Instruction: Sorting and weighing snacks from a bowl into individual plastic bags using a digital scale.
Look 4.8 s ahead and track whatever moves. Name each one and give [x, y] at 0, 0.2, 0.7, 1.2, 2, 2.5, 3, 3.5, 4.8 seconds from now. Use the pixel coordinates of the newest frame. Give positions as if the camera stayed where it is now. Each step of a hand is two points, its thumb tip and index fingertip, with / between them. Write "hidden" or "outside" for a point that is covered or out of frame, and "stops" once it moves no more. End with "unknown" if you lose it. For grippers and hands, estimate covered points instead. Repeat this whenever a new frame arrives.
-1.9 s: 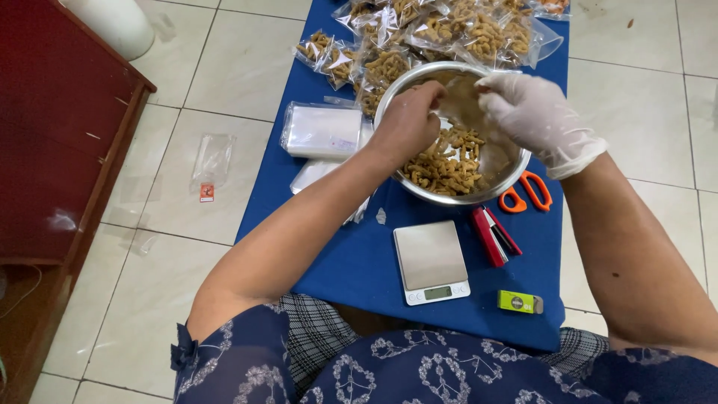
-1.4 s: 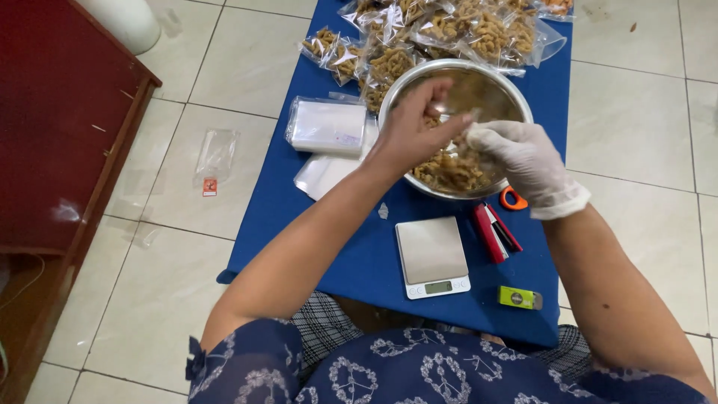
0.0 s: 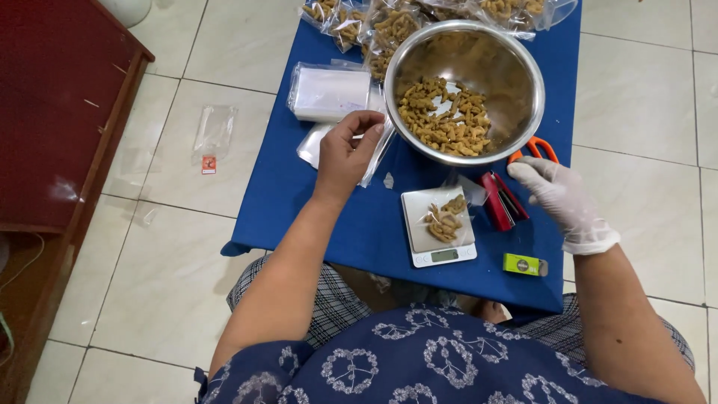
clear plastic snack bag: [445, 218] [445, 218] [445, 218] [445, 218] [450, 216] [465, 216] [467, 228] [472, 224] [474, 227]
left hand: [379, 127]/[382, 121] [376, 129]/[381, 124] [377, 131]/[379, 133] [398, 149]/[401, 151] [451, 184]/[451, 183] [457, 184]/[457, 187] [461, 188]/[466, 190] [456, 182]/[473, 178] [465, 187]/[471, 188]
right hand: [511, 166]/[509, 159] [513, 163]/[508, 170] [511, 170]/[507, 175] [511, 171]/[507, 177] [490, 180]/[500, 166] [486, 182]/[481, 184] [480, 186]/[474, 169] [485, 187]/[483, 169] [483, 191]/[480, 179]

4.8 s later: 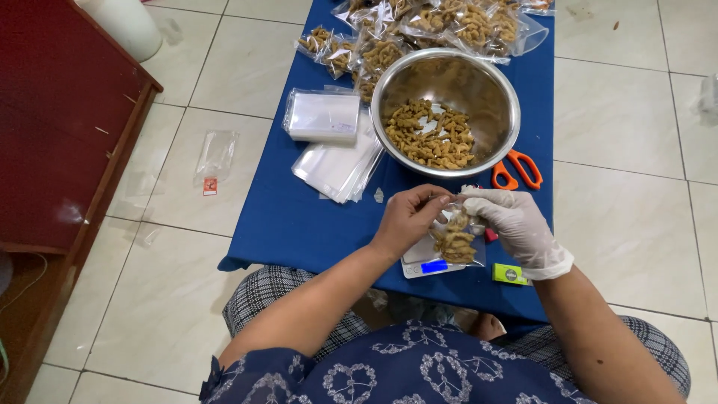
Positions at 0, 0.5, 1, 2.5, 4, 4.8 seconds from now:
clear plastic snack bag: [458, 236] [464, 234] [465, 232] [441, 223] [474, 241] [478, 251]
red stapler: [490, 233] [490, 233] [490, 233] [491, 212] [508, 204] [500, 211]
left hand: [446, 198]/[453, 198] [443, 201]/[457, 189] [451, 201]/[454, 194] [442, 200]/[442, 201] [491, 258]/[473, 218] [483, 261]/[480, 242]
right hand: [465, 202]/[462, 190] [470, 202]/[465, 187] [477, 206]/[469, 192] [476, 209]/[488, 194] [525, 153]/[499, 161] [517, 162]/[494, 169]

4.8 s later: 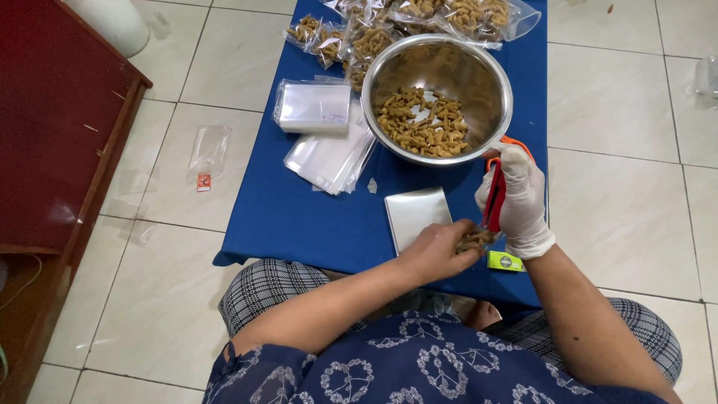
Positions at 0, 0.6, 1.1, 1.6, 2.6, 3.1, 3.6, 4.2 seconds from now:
clear plastic snack bag: [475, 239] [447, 191] [417, 170] [430, 65] hidden hidden hidden hidden
red stapler: [495, 198] [487, 187] [471, 210] stops
left hand: [479, 249]/[476, 230] [454, 204]/[443, 175] [430, 183]/[417, 143] [373, 135]/[357, 104] [344, 167]/[338, 145] [341, 167]/[333, 143] [343, 166]/[334, 141] [315, 135]/[324, 125]
right hand: [511, 148]/[489, 156] [468, 190]/[493, 194] [463, 183]/[477, 177] [436, 49]/[411, 72] [501, 141]/[490, 142] [496, 147]/[479, 149] [513, 142]/[495, 143] [515, 143]/[498, 142]

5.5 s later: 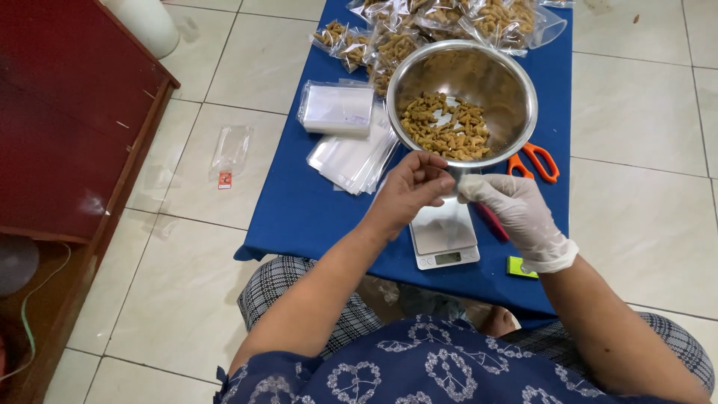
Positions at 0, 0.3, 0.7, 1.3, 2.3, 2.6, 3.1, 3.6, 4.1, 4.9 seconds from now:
clear plastic snack bag: [449, 208] [448, 209] [448, 211] [454, 223] [476, 156] [463, 115] [437, 88] [425, 88] [444, 106] [460, 102]
handful of brown snack sticks: hidden hidden hidden hidden hidden hidden hidden [438, 131] [467, 95] [464, 72]
left hand: [452, 181]/[445, 164] [453, 176]/[448, 167] [447, 187]/[447, 190] [451, 191]/[451, 182] [468, 146]/[468, 141] [469, 111]/[450, 103] [416, 78]/[417, 80] [409, 67]/[419, 63] [431, 85]/[441, 81] [446, 100]/[454, 91]
right hand: [459, 179]/[455, 185] [458, 176]/[455, 181] [464, 184]/[471, 155] [469, 202]/[474, 161] [485, 153]/[488, 154] [487, 106]/[490, 100] [466, 79]/[473, 53] [432, 166]/[423, 136] [462, 109]/[456, 98] [470, 72]/[463, 65]

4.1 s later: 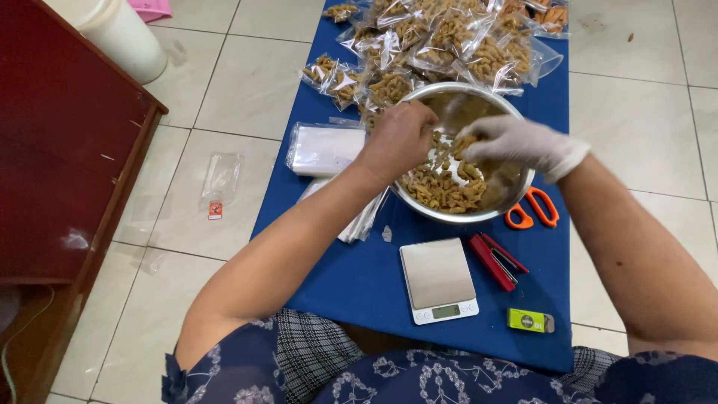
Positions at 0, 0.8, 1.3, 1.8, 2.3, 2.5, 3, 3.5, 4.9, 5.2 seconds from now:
clear plastic snack bag: [440, 151] [456, 145] [451, 162] [457, 160] [460, 157] [461, 158] [476, 173] [463, 248] [445, 271] [445, 271]
handful of brown snack sticks: [464, 146] [461, 125] hidden hidden hidden hidden hidden hidden hidden hidden
left hand: [426, 131]/[437, 126] [442, 145]/[450, 134] [439, 148]/[445, 150] [450, 136]/[461, 122] [441, 147]/[453, 136] [440, 147]/[454, 135] [477, 169]/[452, 132] [474, 265]/[468, 240] [363, 188]/[362, 183] [366, 189]/[367, 184]
right hand: [459, 164]/[453, 146] [467, 127]/[459, 117] [468, 166]/[471, 161] [472, 162]/[474, 153] [475, 140]/[465, 120] [481, 143]/[478, 119] [476, 164]/[474, 154] [474, 240]/[472, 219] [494, 226]/[499, 222] [488, 229]/[494, 226]

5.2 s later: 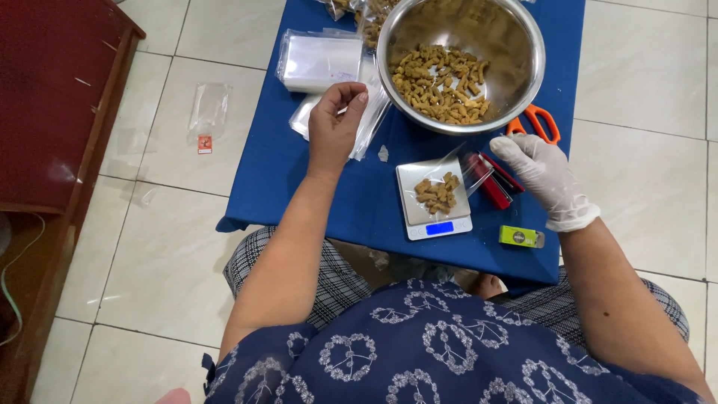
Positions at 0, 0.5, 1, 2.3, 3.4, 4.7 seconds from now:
clear plastic snack bag: [441, 189] [441, 189] [441, 184] [430, 139] [428, 142] [427, 147]
left hand: [362, 94]/[363, 90] [374, 100]/[376, 96] [444, 185]/[453, 146] [430, 152]/[443, 93] [431, 153]/[440, 104] [430, 144]/[435, 129]
right hand: [488, 141]/[493, 143] [463, 169]/[466, 164] [465, 170]/[463, 165] [439, 150]/[425, 134] [437, 127]/[429, 125] [476, 47]/[468, 34]

